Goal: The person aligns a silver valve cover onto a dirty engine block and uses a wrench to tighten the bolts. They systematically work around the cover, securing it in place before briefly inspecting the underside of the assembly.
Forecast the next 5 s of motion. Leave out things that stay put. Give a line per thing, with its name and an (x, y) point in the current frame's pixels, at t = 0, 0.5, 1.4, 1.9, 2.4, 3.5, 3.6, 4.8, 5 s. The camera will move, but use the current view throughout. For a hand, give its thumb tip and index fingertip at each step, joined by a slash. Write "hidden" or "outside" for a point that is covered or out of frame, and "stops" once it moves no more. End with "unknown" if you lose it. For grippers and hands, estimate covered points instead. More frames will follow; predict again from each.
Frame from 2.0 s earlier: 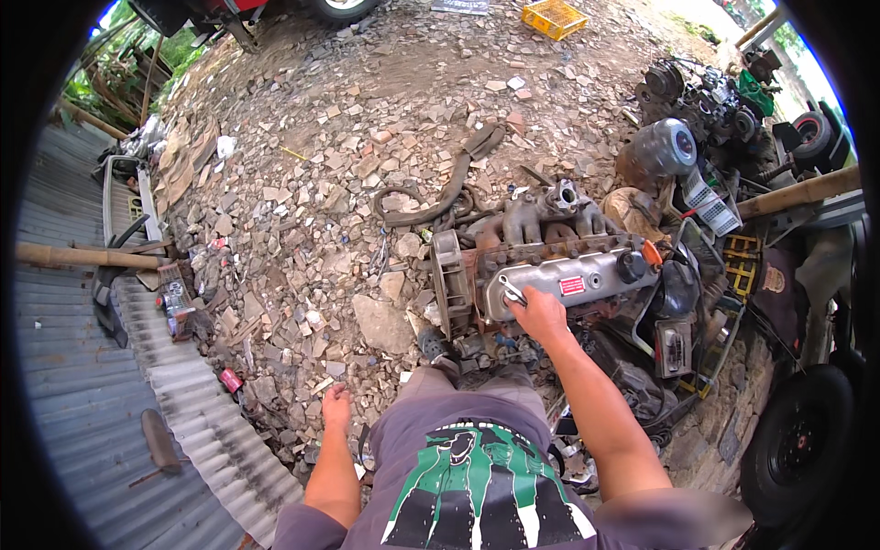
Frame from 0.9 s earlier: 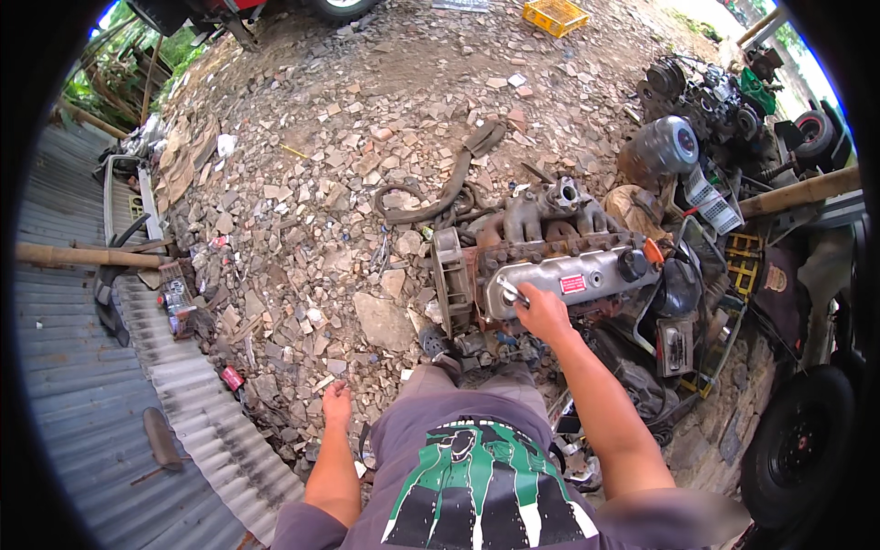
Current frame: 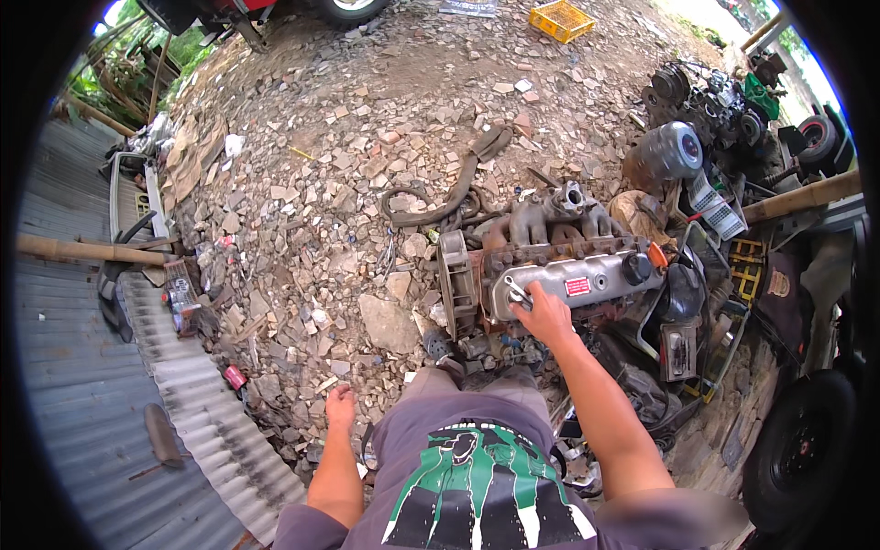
slim silver combination wrench: (528, 298) (531, 299) (523, 293) (533, 300) (521, 293) (669, 341) (675, 341) (714, 266) (704, 264)
larger steel open-end wrench: hidden hidden hidden hidden hidden (558, 287) (562, 282) (545, 253) (546, 253)
left hand: (350, 392)/(347, 386) (349, 392)/(347, 387) (352, 396)/(350, 390) (355, 387)/(353, 380) (355, 401)/(352, 396) (553, 299)/(545, 304) (556, 294)/(546, 298) (548, 268)/(537, 268) (548, 268)/(536, 267)
right hand: (519, 303)/(528, 297) (516, 300)/(527, 298) (517, 293)/(523, 302) (517, 299)/(527, 300) (517, 291)/(525, 299) (633, 338)/(625, 331) (638, 337)/(631, 331) (682, 283)/(680, 283) (676, 279)/(675, 280)

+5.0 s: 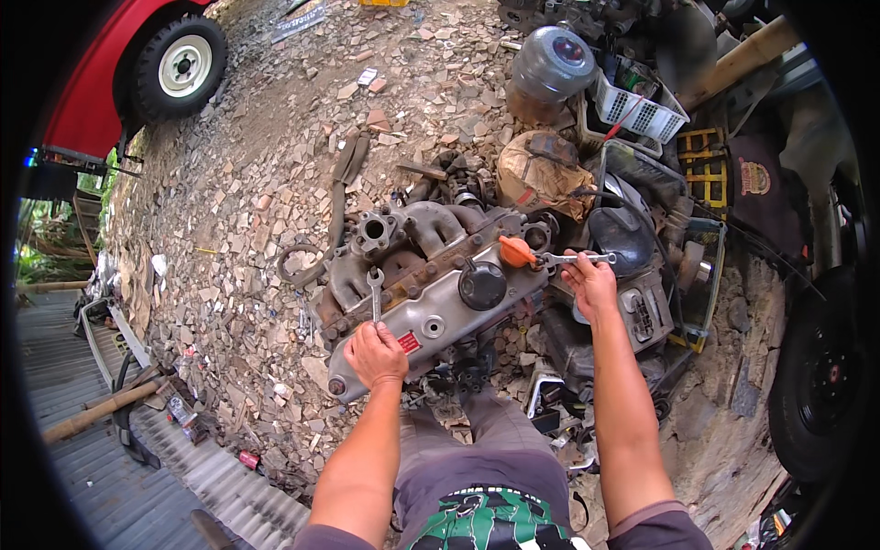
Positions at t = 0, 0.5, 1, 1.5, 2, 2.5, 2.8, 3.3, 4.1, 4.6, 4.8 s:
slim silver combination wrench: (577, 258) (570, 249) (570, 246) (524, 226) (419, 281) (416, 296) stops
larger steel open-end wrench: (377, 305) (376, 305) (377, 307) (380, 306) (386, 306) (390, 304) (412, 294) (458, 273) (576, 261) (569, 259) (546, 303)
right hand: (581, 252)/(582, 253) (571, 241)/(571, 241) (572, 238)/(571, 240) (507, 236)/(508, 223) (421, 287)/(411, 285) (421, 281)/(403, 267) (415, 306)/(408, 300) (474, 284)/(473, 270) (584, 262)/(580, 257) (574, 258)/(569, 256) (547, 297)/(542, 303)

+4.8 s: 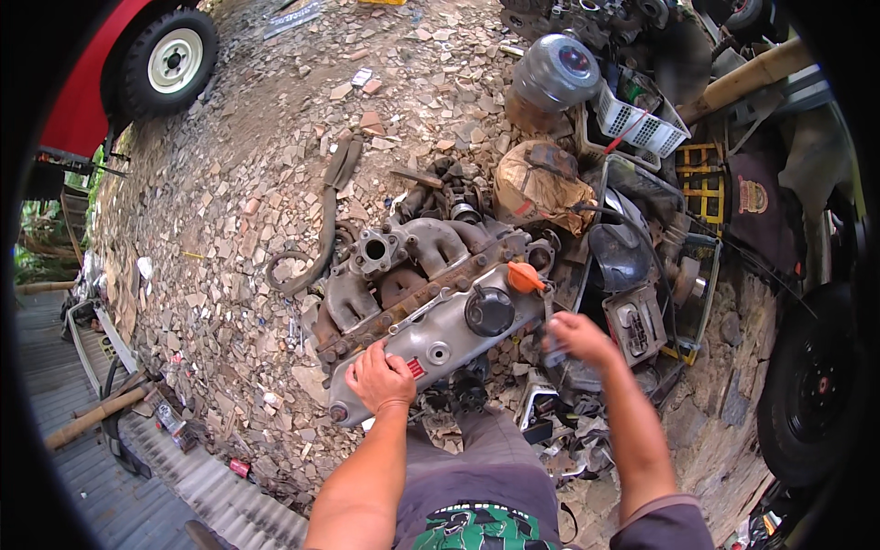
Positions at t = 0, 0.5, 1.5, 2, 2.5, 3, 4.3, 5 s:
larger steel open-end wrench: (550, 324) (567, 323) (525, 327) (576, 289) (570, 283) (526, 342) (552, 328) (559, 299)
right hand: (551, 319)/(545, 324) (567, 331)/(560, 319) (521, 325)/(515, 330) (581, 292)/(577, 284) (570, 286)/(562, 280) (530, 328)/(523, 339) (539, 323)/(541, 322) (542, 291)/(548, 284)

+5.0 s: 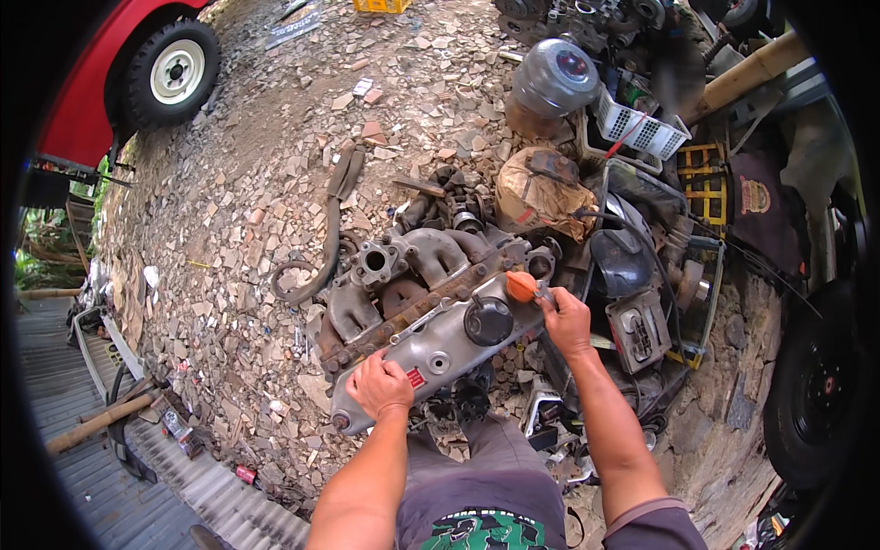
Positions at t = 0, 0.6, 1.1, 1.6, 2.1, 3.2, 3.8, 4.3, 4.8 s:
larger steel open-end wrench: (557, 307) (576, 298) (567, 286) (525, 336) (574, 308) (566, 333) (567, 291) (532, 345) (579, 294)
right hand: (540, 299)/(546, 292) (575, 301)/(566, 290) (565, 289)/(554, 283) (532, 315)/(526, 322) (573, 308)/(570, 299) (560, 331)/(558, 327) (568, 295)/(563, 289) (538, 331)/(531, 335) (581, 296)/(577, 289)

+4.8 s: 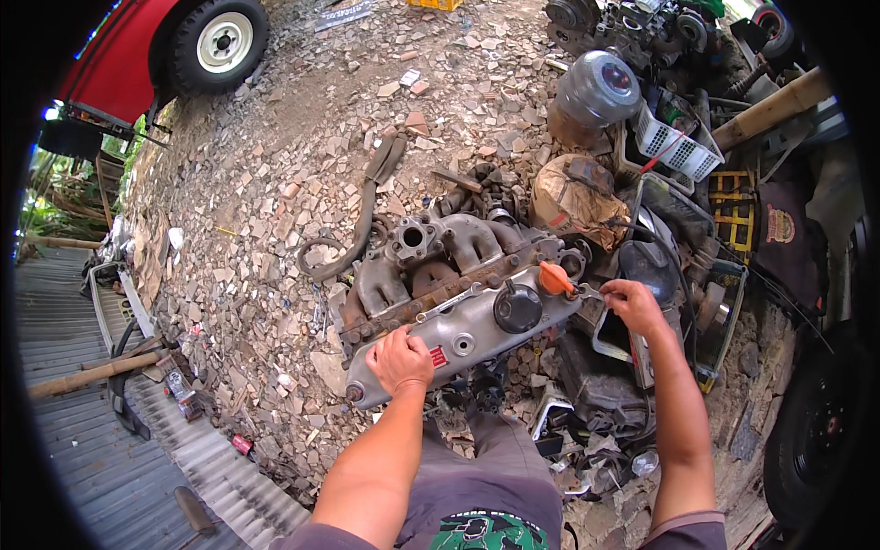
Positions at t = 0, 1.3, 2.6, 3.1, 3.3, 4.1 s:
larger steel open-end wrench: (606, 297) (608, 300) (591, 340) (601, 290) (598, 291) (560, 359)
right hand: (608, 299)/(605, 292) (610, 300)/(606, 294) (588, 344)/(587, 335) (609, 288)/(598, 281) (604, 291)/(594, 285) (563, 357)/(559, 356)

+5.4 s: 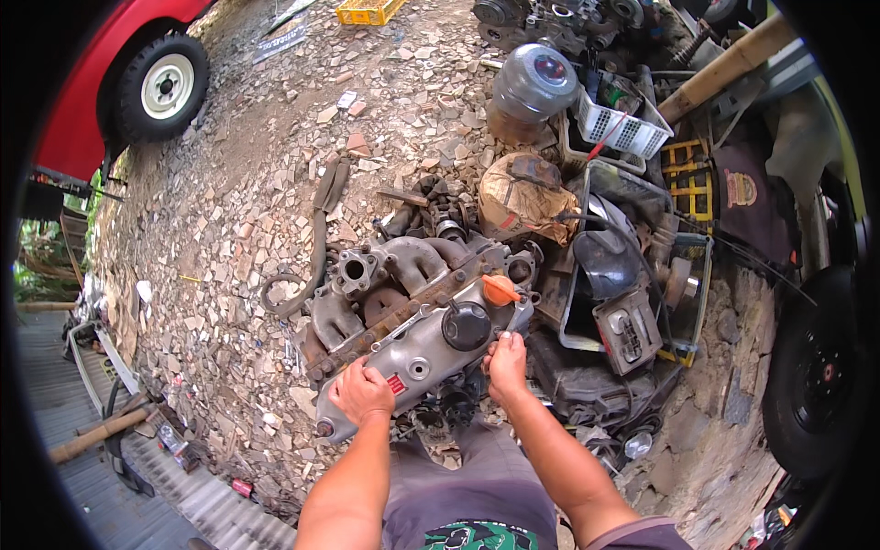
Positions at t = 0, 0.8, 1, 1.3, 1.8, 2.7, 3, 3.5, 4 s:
larger steel open-end wrench: (506, 340) (560, 291) (556, 292) (553, 295) (525, 328) (551, 309) (529, 325) (534, 350) (557, 309)
right hand: (503, 330)/(494, 335) (569, 292)/(561, 286) (564, 288)/(557, 283) (560, 294)/(553, 289) (527, 340)/(524, 335) (548, 309)/(549, 313) (532, 320)/(531, 328) (535, 350)/(534, 343) (554, 306)/(546, 297)

